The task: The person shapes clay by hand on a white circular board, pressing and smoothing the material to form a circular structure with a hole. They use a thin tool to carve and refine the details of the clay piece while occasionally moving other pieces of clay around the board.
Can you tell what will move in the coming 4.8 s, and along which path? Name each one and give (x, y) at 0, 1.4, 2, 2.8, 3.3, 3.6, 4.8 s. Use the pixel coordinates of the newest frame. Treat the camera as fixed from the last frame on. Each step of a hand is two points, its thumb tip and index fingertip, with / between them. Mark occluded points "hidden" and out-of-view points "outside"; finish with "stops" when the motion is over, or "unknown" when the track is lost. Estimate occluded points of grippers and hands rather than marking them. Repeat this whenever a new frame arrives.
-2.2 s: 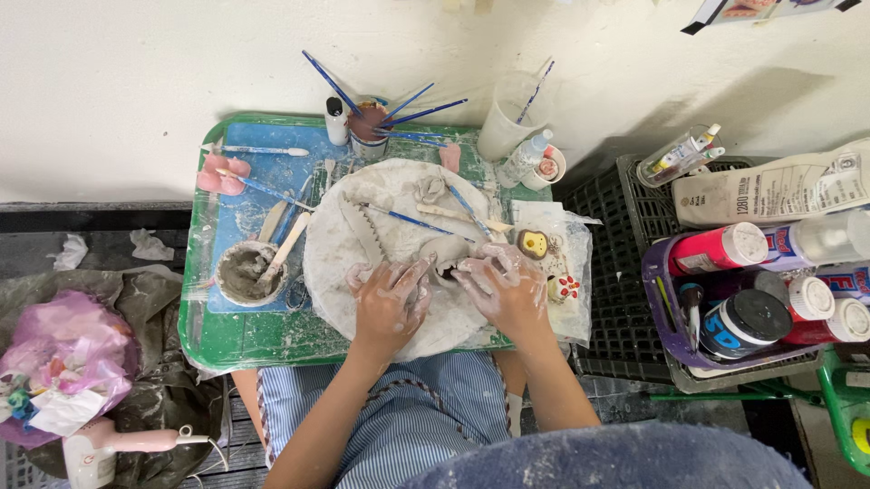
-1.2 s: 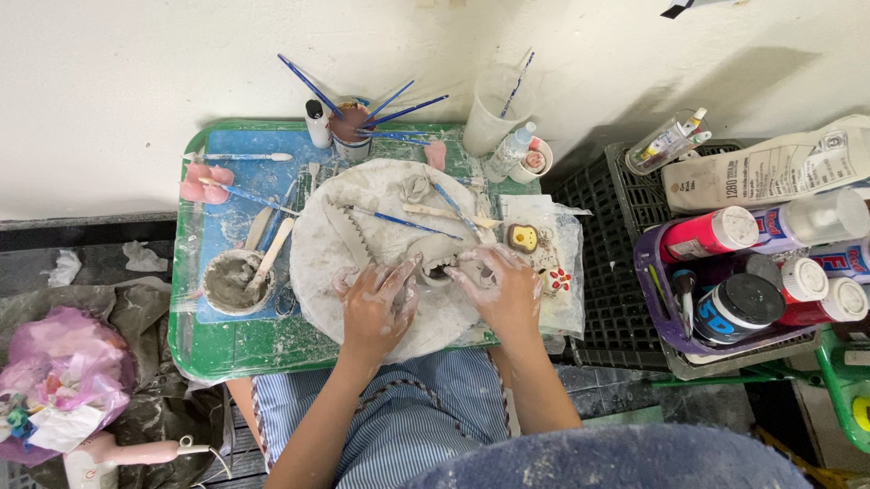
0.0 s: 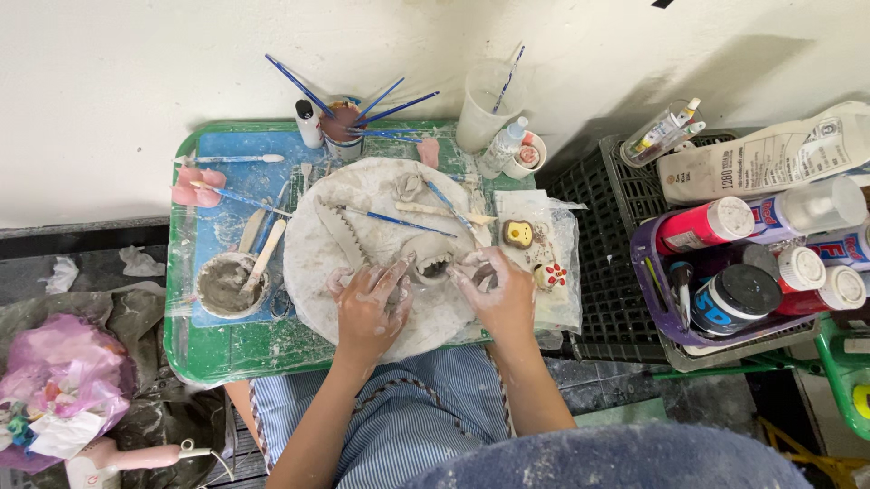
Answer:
right hand: (453, 275)/(472, 257) (439, 278)/(422, 262) (436, 277)/(428, 261) (434, 275)/(428, 262) (434, 278)/(426, 260) (429, 279)/(426, 264) (440, 276)/(431, 259)

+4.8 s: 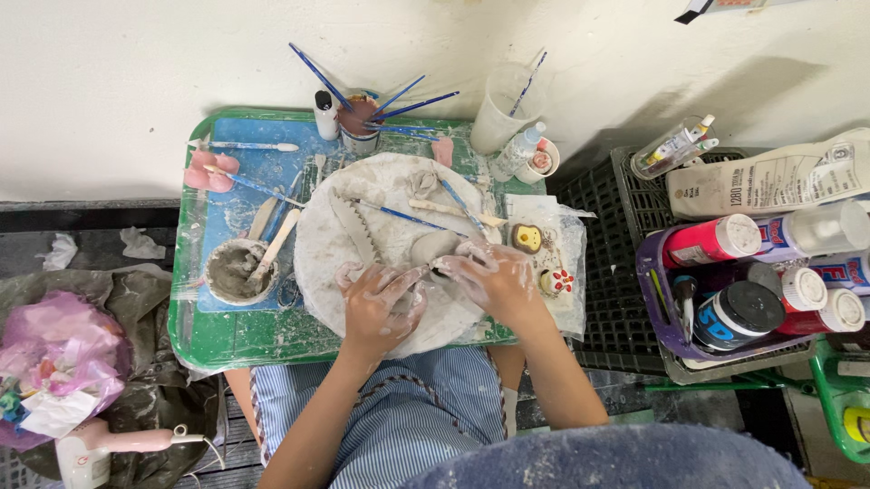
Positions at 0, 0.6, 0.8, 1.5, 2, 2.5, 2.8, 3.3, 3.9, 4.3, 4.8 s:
left hand: (416, 293)/(421, 271) (418, 291)/(421, 270) (417, 292)/(420, 270) (421, 299)/(421, 275) (414, 295)/(412, 263) (422, 302)/(423, 279) (423, 300)/(424, 276) (419, 296)/(417, 271) (422, 296)/(412, 255) stops
right hand: (453, 277)/(446, 260) (452, 273)/(447, 256) (449, 270)/(452, 258) (454, 268)/(466, 258) (472, 272)/(485, 261) (463, 267)/(473, 256) (463, 270)/(481, 256) (447, 269)/(467, 254) (442, 267)/(454, 236) (441, 268)/(449, 226) (442, 267)/(461, 212)

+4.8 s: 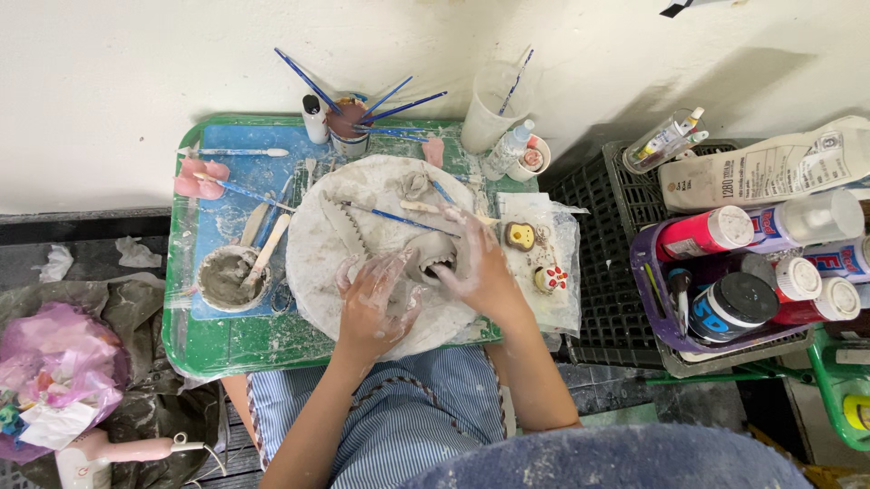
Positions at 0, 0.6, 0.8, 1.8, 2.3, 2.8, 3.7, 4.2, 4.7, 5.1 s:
hollow clay piece with toothed opening: (431, 258) (430, 257) (430, 257) (431, 258) (432, 259) (431, 260) (406, 280) (392, 281) stops
left hand: (417, 299)/(404, 255) (418, 297)/(408, 255) (417, 298)/(407, 257) (420, 300)/(410, 255) (422, 301)/(419, 269) (420, 302)/(412, 269) (378, 313)/(368, 290) (395, 317)/(389, 294) stops
right hand: (435, 267)/(453, 212) (441, 265)/(450, 223) (438, 267)/(452, 216) (442, 261)/(457, 212) (457, 274)/(465, 261) (473, 264)/(469, 233) (452, 292)/(453, 264) (412, 301)/(427, 265) stops

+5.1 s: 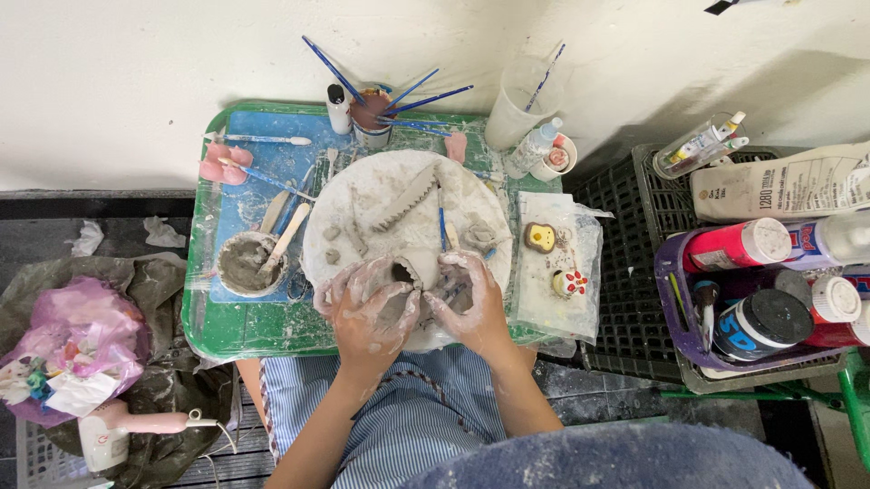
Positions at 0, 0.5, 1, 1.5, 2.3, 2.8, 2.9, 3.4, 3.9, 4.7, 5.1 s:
hollow clay piece with toothed opening: (413, 270) (412, 269) (417, 273) (417, 273) (417, 273) (417, 273) (417, 273) (417, 273) (417, 273) (417, 273) (454, 258)
light blue sculpting tool with white tips: (479, 200) (479, 200) (479, 200) (460, 300) (559, 285) (551, 289) (571, 284) (577, 286) (550, 291) (555, 294) (529, 291)
small gray clay lump: (478, 235) (478, 235) (478, 235) (478, 235) (478, 235) (478, 235) (478, 235) (491, 237) (458, 195) (417, 175) (417, 175)
left hand: (413, 302)/(402, 286) (414, 300)/(402, 285) (389, 302)/(378, 284) (408, 344)/(409, 319) (409, 316)/(408, 298) (420, 334)/(424, 337) (380, 288)/(385, 285) (480, 243)/(496, 230) (447, 199)/(458, 180) (424, 298)/(414, 259) (433, 290)/(420, 250)
right hand: (429, 297)/(446, 259) (429, 299)/(448, 257) (495, 267)/(487, 249) (485, 302)/(468, 280) (575, 281)/(575, 265) (564, 285)/(561, 270) (587, 279)/(585, 266) (590, 288)/(588, 273) (533, 290)/(545, 277) (524, 288)/(549, 277) (494, 283)/(522, 279)

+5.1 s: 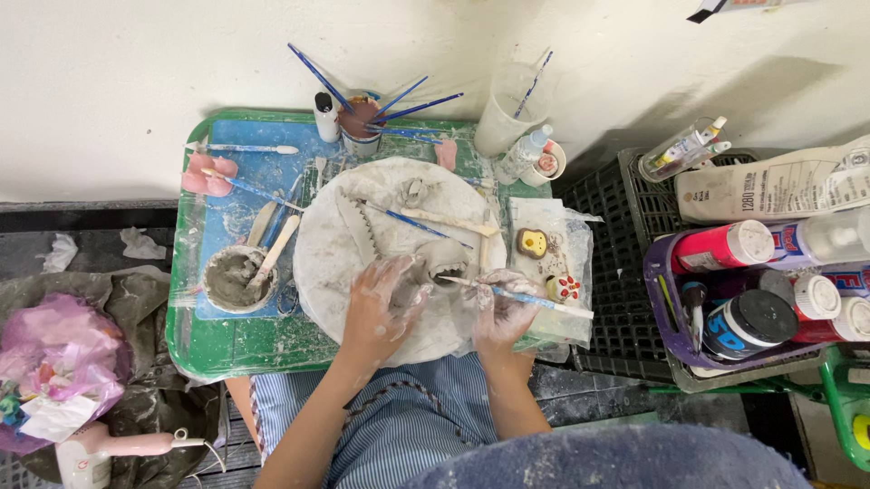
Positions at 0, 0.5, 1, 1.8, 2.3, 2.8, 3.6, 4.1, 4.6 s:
hollow clay piece with toothed opening: (442, 265) (432, 255) (427, 254) (428, 255) (425, 253) stops
light blue sculpting tool with white tips: (518, 296) (519, 281) (519, 276) (516, 274) (522, 280) (514, 280) stops
left hand: (422, 298)/(408, 258) (426, 302)/(422, 269) (429, 315)/(431, 279) stops
right hand: (482, 288)/(510, 284) (488, 275)/(511, 272) (488, 271)/(515, 266) (487, 268)/(511, 268) (492, 275)/(515, 276) (481, 272)/(504, 269) (480, 276)/(499, 271) (482, 273)/(500, 265) (483, 274)/(507, 272)

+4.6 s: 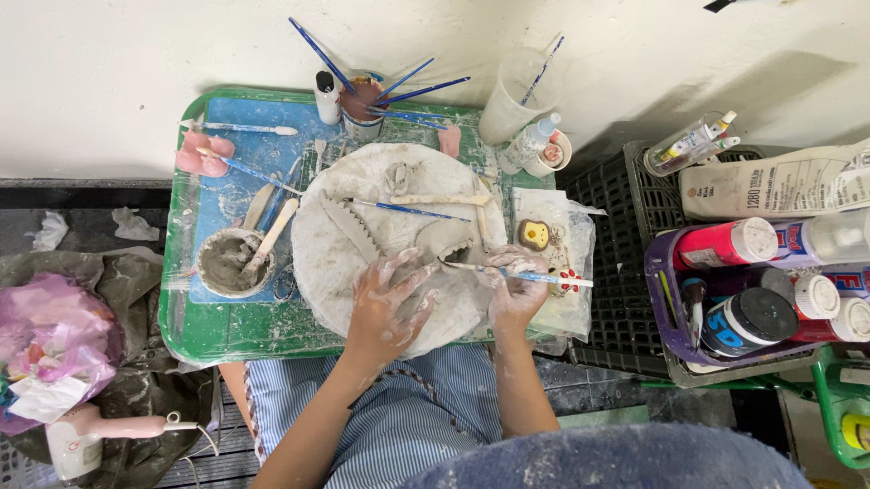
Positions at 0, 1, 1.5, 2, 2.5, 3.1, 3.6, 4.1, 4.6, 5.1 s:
hollow clay piece with toothed opening: (444, 244) (444, 247) (444, 246) (445, 247) (446, 247) (447, 248) (447, 249) (441, 258) (432, 267) (432, 270)
light blue sculpting tool with white tips: (521, 274) (519, 280) (515, 280) (516, 283) (513, 288) (516, 287) (533, 290) (525, 280) (508, 301) (503, 301)
left hand: (430, 304)/(432, 270) (442, 304)/(438, 271) (446, 302)/(436, 271) (441, 301)/(435, 271) (443, 302)/(439, 267) (441, 300)/(438, 265) (437, 296)/(434, 266) (436, 288)/(418, 266) stops
right hand: (488, 268)/(512, 266) (487, 268)/(511, 270) (487, 268)/(508, 268) (490, 271)/(510, 264) (485, 274)/(508, 279) (489, 273)/(510, 272) (510, 266)/(522, 277) (519, 271)/(522, 267) (508, 295)/(509, 286) (500, 296)/(505, 286)

